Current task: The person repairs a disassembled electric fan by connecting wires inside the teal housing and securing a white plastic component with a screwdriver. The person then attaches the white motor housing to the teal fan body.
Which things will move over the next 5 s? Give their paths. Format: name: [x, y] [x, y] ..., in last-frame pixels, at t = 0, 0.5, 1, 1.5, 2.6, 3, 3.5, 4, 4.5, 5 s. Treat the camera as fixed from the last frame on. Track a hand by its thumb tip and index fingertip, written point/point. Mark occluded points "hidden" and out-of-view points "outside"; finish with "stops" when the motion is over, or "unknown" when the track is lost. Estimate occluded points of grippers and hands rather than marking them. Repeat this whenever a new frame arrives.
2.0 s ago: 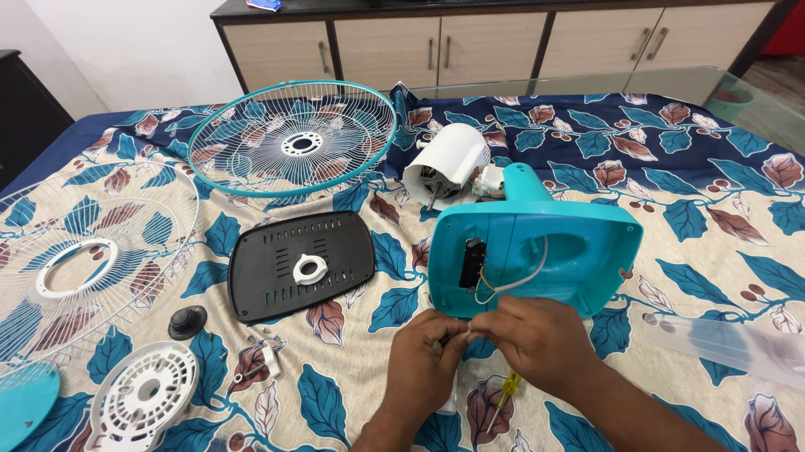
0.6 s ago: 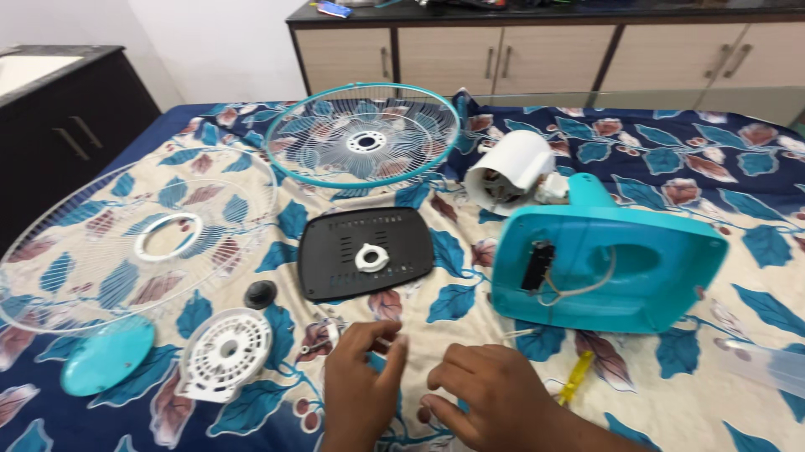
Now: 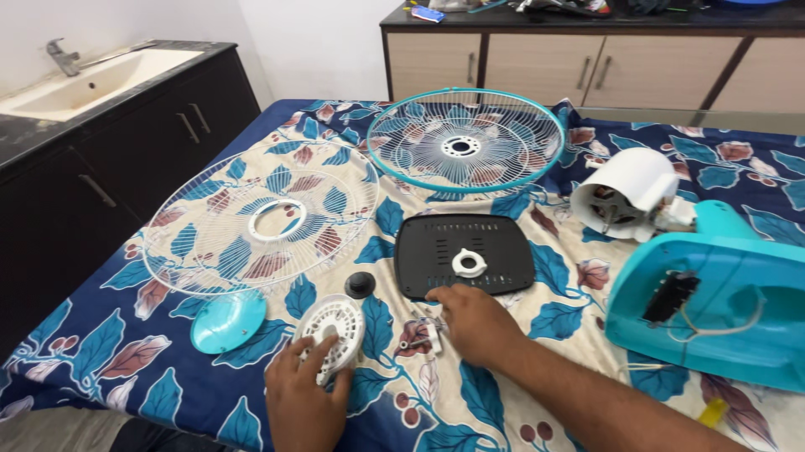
round white perforated motor cover: [327, 336] [300, 329] [312, 335] [356, 337] [432, 313] stops
white cylindrical capacitor: hidden hidden hidden hidden [598, 440] [691, 425] [752, 412] [763, 359] [746, 339] [761, 352]
left hand: [348, 368]/[331, 334] [308, 358]/[291, 338] [337, 367]/[314, 335] [332, 360]/[319, 347] [605, 416]/[578, 400] [697, 392]/[656, 384] [733, 363]/[729, 388] [748, 366]/[749, 368] [773, 368]/[755, 347] [768, 375]/[730, 340]
right hand: [443, 316]/[430, 301] [432, 316]/[426, 308] [435, 312]/[442, 309] [575, 409]/[582, 400] [723, 398]/[724, 401] [745, 388]/[738, 385] [798, 423]/[757, 375] [750, 395]/[770, 358] [747, 388]/[767, 350] [770, 353]/[742, 357]

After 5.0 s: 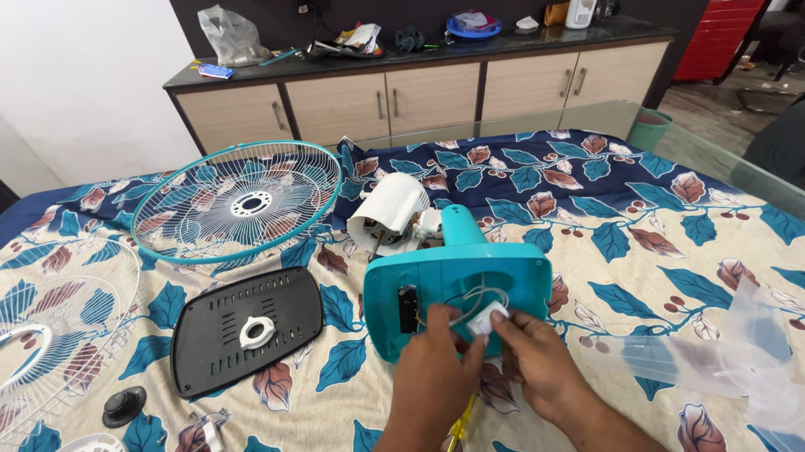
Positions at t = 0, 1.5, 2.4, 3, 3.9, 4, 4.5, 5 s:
white cylindrical capacitor: [487, 319] [473, 303] [473, 303] [471, 300] [470, 302] [468, 302] [463, 303] [459, 301]
left hand: [484, 341]/[458, 321] [463, 321]/[453, 293] [461, 315]/[453, 293] [459, 313]/[452, 291] [460, 314]/[451, 292] [462, 314]/[451, 292] [459, 312]/[454, 290] [456, 311]/[448, 288]
right hand: [498, 315]/[487, 324] [488, 301]/[479, 313] [487, 303]/[486, 314] [498, 351]/[487, 348] [487, 317]/[483, 310] [481, 308]/[479, 301] [468, 303]/[467, 296] [466, 300]/[465, 295]

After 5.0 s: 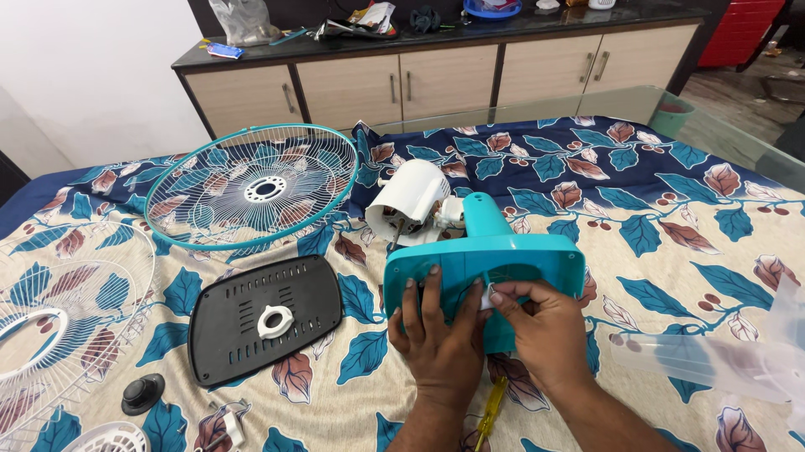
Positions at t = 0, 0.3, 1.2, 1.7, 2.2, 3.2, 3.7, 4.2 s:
yellow screwdriver: [491, 409] [491, 409] [491, 409] [491, 409] [491, 409] [491, 409] [491, 409] [509, 398]
right hand: [495, 297]/[493, 291] [494, 296]/[492, 289] [490, 293]/[489, 282] [494, 293]/[497, 288] [490, 295]/[496, 289] [487, 379]/[504, 371] unknown

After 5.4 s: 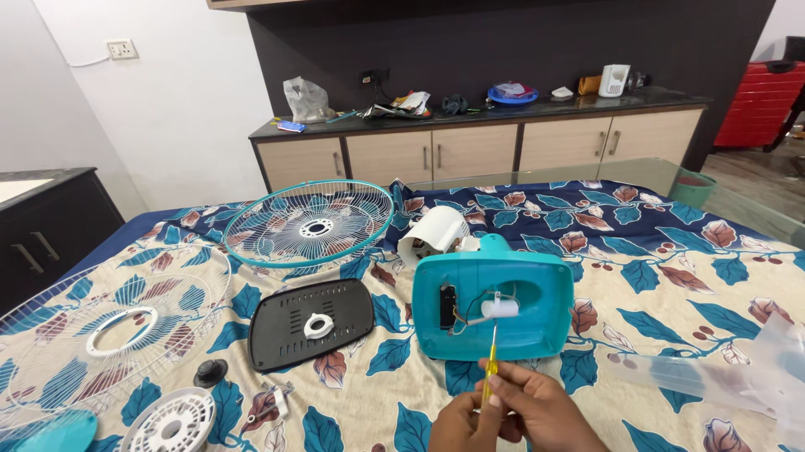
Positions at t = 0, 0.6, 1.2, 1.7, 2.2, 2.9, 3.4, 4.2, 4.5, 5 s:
yellow screwdriver: [491, 367] [504, 349] [504, 346] [504, 347] [505, 345] [509, 343] [507, 343] [510, 324] [513, 320] [518, 326]
left hand: [495, 399]/[500, 410] [512, 389]/[522, 386] [522, 387]/[515, 386] [526, 392]/[517, 388] [529, 393]/[521, 392] [532, 390]/[524, 391] [531, 390]/[524, 391] [426, 346]/[407, 312] [430, 357]/[419, 325] [431, 356]/[421, 320]
right hand: [497, 376]/[480, 374] [510, 351]/[496, 355] [516, 345]/[496, 347] [515, 345]/[496, 349] [517, 346]/[499, 351] [517, 344]/[500, 351] [517, 346]/[500, 355] [526, 338]/[503, 348] [518, 341]/[518, 360] [534, 338]/[518, 354]

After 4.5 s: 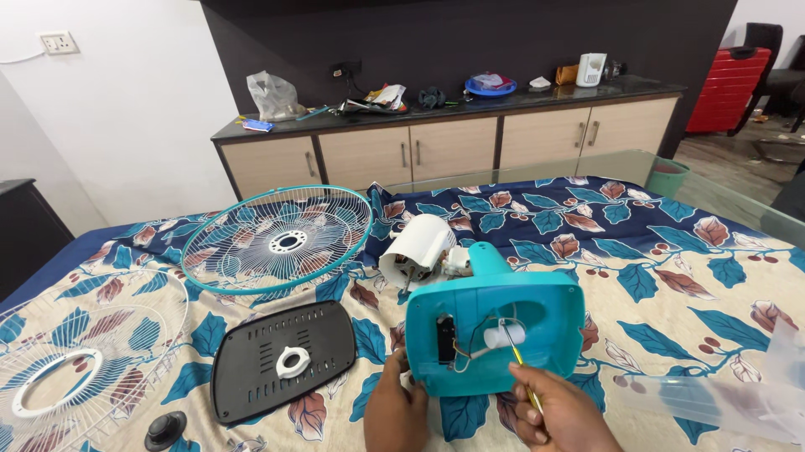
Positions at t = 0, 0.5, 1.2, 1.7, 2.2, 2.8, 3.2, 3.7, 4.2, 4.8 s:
yellow screwdriver: [521, 364] [529, 375] [523, 366] [531, 378] [524, 384] [526, 380] [526, 375] [526, 356] [536, 363] [537, 366]
right hand: [516, 362]/[518, 382] [534, 358]/[517, 376] [534, 352]/[515, 377] [532, 360]/[511, 379] [527, 366]/[504, 390] [532, 363]/[507, 385] [538, 363]/[515, 383] [533, 360]/[533, 362] [524, 369]/[537, 359] [525, 375]/[541, 363]

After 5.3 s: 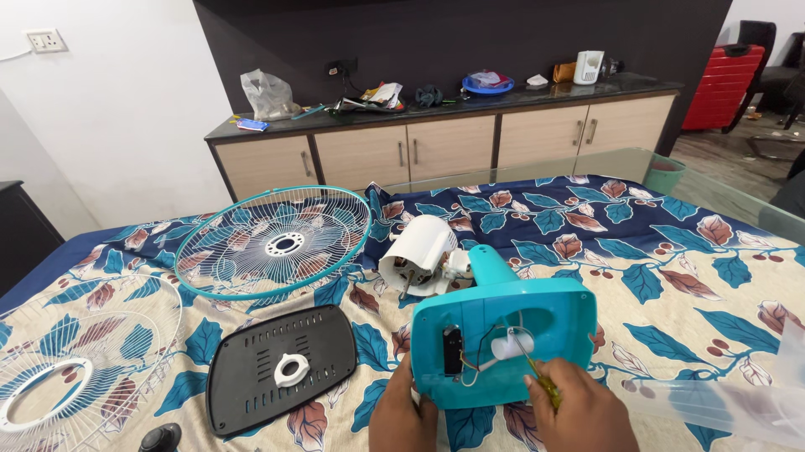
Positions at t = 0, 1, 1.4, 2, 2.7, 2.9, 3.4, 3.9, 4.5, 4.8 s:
yellow screwdriver: [541, 377] [530, 356] [546, 381] [530, 357] [537, 375] [535, 381] [431, 427] [353, 427] [206, 434] [233, 398]
left hand: [426, 398]/[416, 345] [430, 396]/[412, 345] [427, 400]/[411, 343] [430, 403]/[413, 345] [435, 401]/[416, 342] [435, 400]/[419, 345] [380, 383]/[369, 363] [342, 443]/[347, 425] outside/[196, 425] [226, 423]/[215, 387]
right hand: [528, 381]/[543, 374] [530, 367]/[540, 371] [538, 356]/[530, 369] [531, 366]/[534, 377] [534, 347]/[520, 360] [533, 350]/[516, 367] [438, 449]/[441, 441] [348, 426]/[353, 425] outside/[307, 429] outside/[309, 434]

